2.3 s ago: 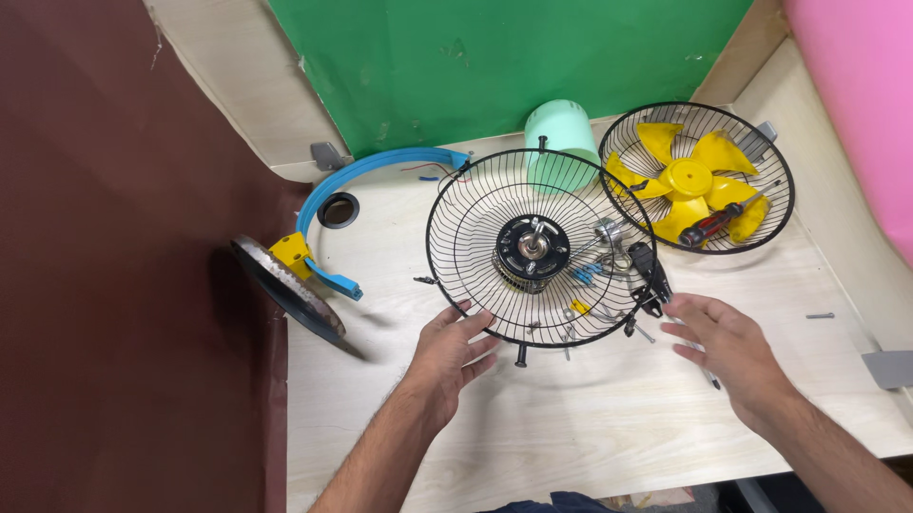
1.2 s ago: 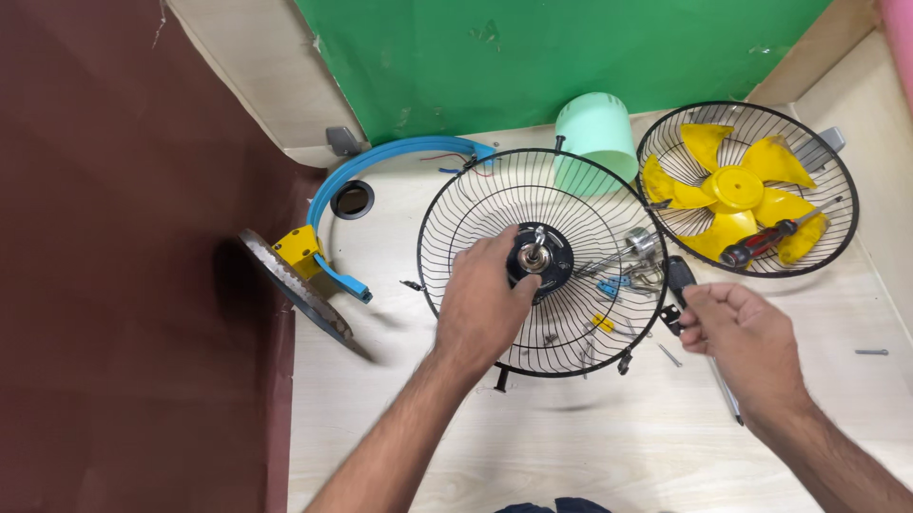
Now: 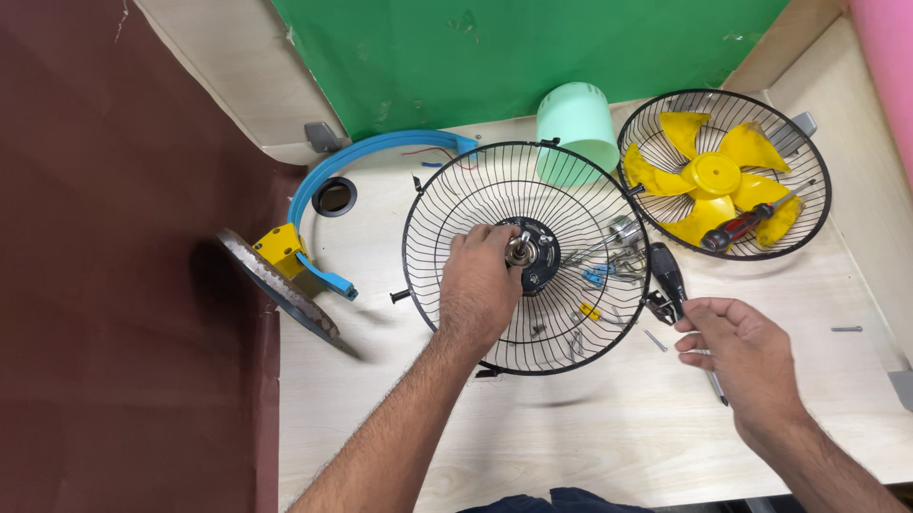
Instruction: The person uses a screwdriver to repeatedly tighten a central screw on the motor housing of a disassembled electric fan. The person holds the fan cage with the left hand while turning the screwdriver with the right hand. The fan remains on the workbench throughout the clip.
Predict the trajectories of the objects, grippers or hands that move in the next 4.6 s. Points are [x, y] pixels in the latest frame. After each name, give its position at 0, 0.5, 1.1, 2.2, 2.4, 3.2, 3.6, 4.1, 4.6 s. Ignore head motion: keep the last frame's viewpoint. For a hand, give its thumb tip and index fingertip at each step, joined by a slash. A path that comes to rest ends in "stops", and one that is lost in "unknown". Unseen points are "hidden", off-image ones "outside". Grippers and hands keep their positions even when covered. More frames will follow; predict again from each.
black-handled screwdriver: [678, 298] [679, 293] [757, 275] [574, 147] [571, 147] [549, 162] [554, 169] [553, 151] [539, 159]
left hand: [517, 266]/[507, 233] [559, 278]/[532, 230] [550, 284]/[536, 222] [548, 288]/[540, 243] [549, 288]/[540, 244] [549, 289]/[538, 245] [555, 286]/[544, 247] [555, 250]/[541, 242] [556, 249]/[542, 241]
right hand: [696, 311]/[687, 312] [671, 311]/[689, 304] [737, 252]/[737, 283] [529, 151]/[543, 179] [534, 173]/[539, 180] [539, 215]/[532, 212] [546, 231]/[538, 229] [536, 203]/[521, 193] [535, 201]/[522, 184]

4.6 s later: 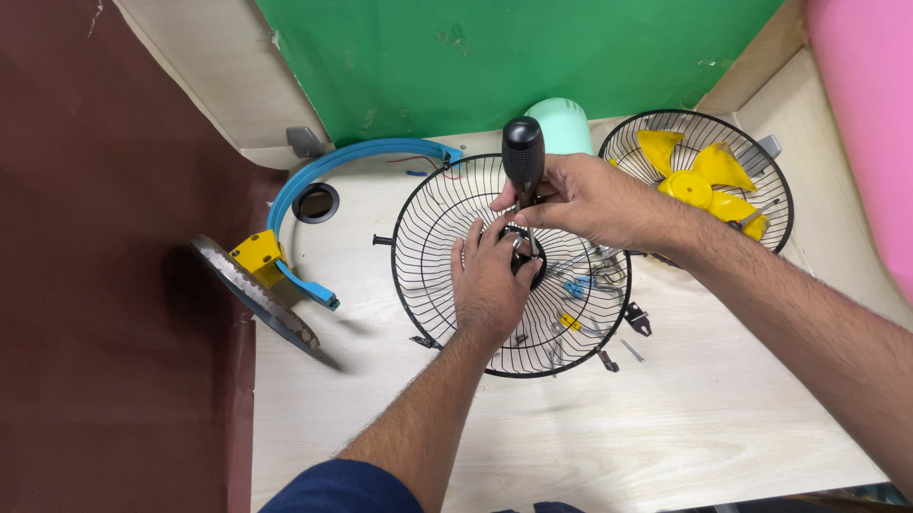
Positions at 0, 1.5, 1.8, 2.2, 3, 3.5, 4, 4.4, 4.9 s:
black-handled screwdriver: [525, 175] [544, 160] [533, 175] [549, 173] [550, 174] [547, 180] [548, 181] [560, 172] [570, 171]
right hand: [521, 216]/[508, 198] [533, 204]/[523, 178] [530, 215]/[528, 186] [528, 219]/[524, 190] [537, 221]/[523, 194] [530, 222]/[548, 193] [537, 223]/[530, 197] [533, 214]/[532, 196] [544, 214]/[574, 196]

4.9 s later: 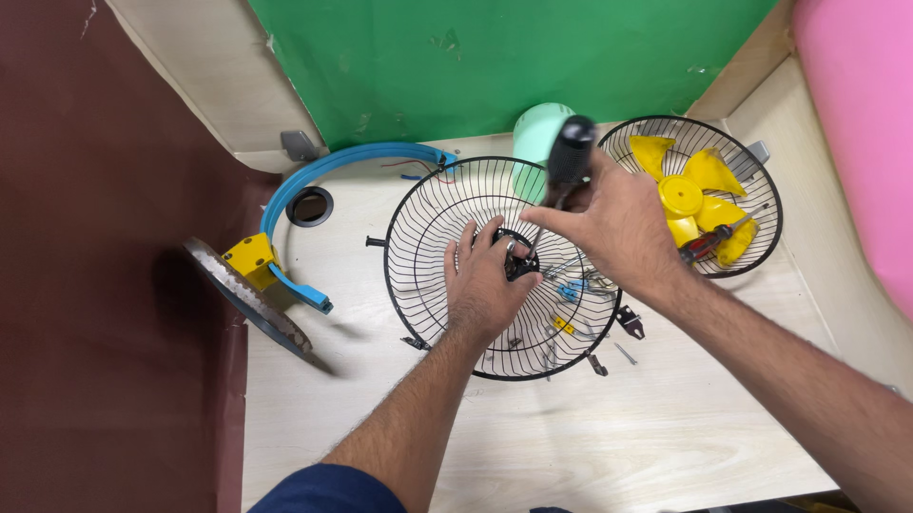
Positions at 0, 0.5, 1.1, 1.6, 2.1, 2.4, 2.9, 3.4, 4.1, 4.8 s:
black-handled screwdriver: [562, 175] [547, 177] [508, 186] [537, 176] [526, 187] [538, 178] [550, 178] [577, 170] [553, 170] [553, 172]
left hand: [539, 280]/[522, 263] [540, 281]/[520, 263] [539, 279]/[518, 262] [538, 280]/[518, 262] [539, 281]/[518, 262] [539, 281]/[521, 264] [541, 282]/[523, 260] [540, 283]/[521, 251] [532, 290]/[497, 228] [537, 291]/[520, 248]
right hand: [536, 217]/[566, 199] [537, 216]/[524, 195] [498, 224]/[507, 198] [520, 221]/[529, 194] [528, 229]/[508, 208] [528, 217]/[536, 189] [542, 223]/[525, 201] [539, 210]/[575, 191] [546, 211]/[536, 185] [548, 215]/[539, 187]

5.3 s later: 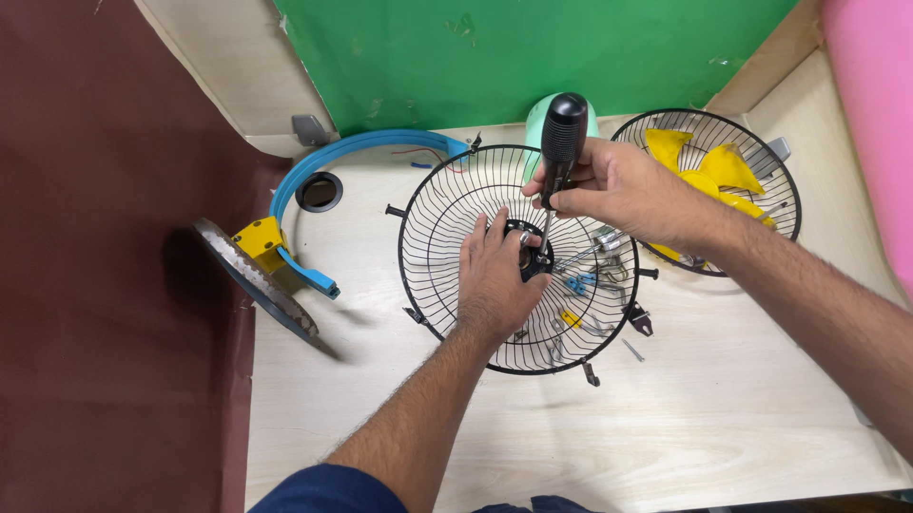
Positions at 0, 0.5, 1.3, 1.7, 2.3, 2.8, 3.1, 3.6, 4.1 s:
black-handled screwdriver: [558, 160] [555, 155] [580, 161] [564, 167] [562, 158] [591, 148] [575, 153] [566, 152] [567, 158]
right hand: [554, 202]/[539, 181] [547, 201]/[559, 172] [546, 209]/[576, 180] [555, 213]/[538, 188] [536, 200]/[544, 173] [559, 185]/[575, 176] [548, 194]/[548, 180] [552, 198]/[564, 162] [560, 203]/[542, 184]

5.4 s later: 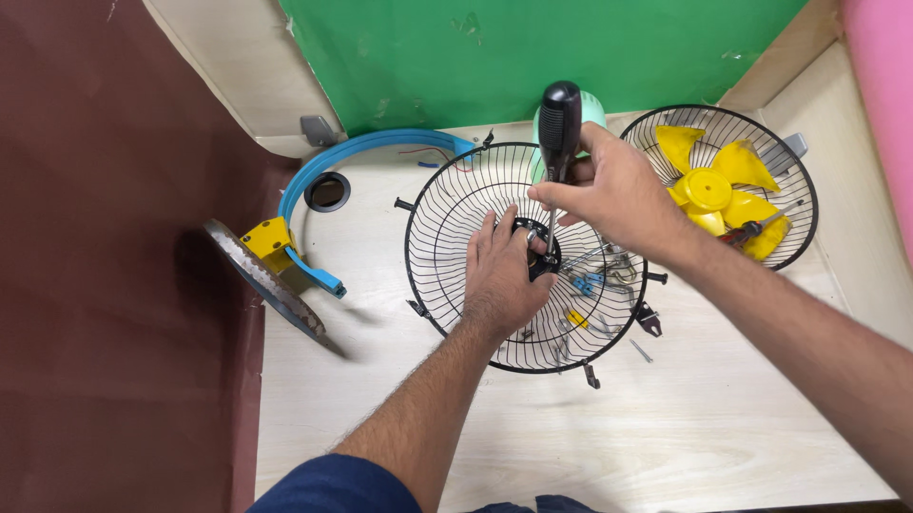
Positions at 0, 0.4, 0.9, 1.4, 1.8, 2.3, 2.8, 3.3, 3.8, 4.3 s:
black-handled screwdriver: [556, 151] [576, 157] [579, 159] [593, 152] [578, 162] [570, 153] [577, 157] [579, 159] [588, 154] [594, 158]
left hand: [549, 282]/[536, 256] [551, 282]/[539, 253] [550, 283]/[537, 253] [550, 281]/[539, 253] [551, 282]/[538, 253] [550, 282]/[536, 251] [551, 281]/[538, 252] [550, 282]/[537, 253] [551, 281]/[539, 252] [526, 273]/[469, 234]
right hand: [536, 193]/[555, 161] [563, 204]/[549, 182] [548, 202]/[546, 182] [560, 198]/[592, 177] [568, 206]/[551, 183] [543, 195]/[568, 161] [563, 206]/[562, 180] [557, 206]/[546, 183] [552, 194]/[586, 171] [557, 197]/[571, 186]

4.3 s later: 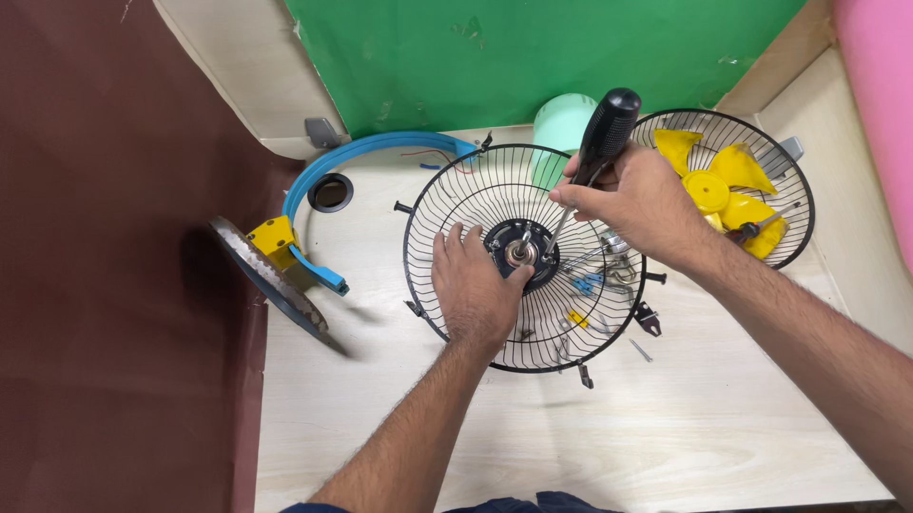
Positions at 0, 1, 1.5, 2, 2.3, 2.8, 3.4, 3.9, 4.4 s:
left hand: [527, 271]/[471, 233] [549, 276]/[527, 240] [549, 275]/[533, 238] [548, 276]/[534, 240] [548, 277]/[538, 243] stops
right hand: [558, 195]/[571, 184] [570, 205]/[575, 175] [569, 197]/[555, 182] [558, 197]/[576, 178] [571, 211]/[560, 191] [574, 201]/[567, 177] [563, 205]/[577, 189] [562, 207]/[587, 186] [578, 210]/[565, 187]

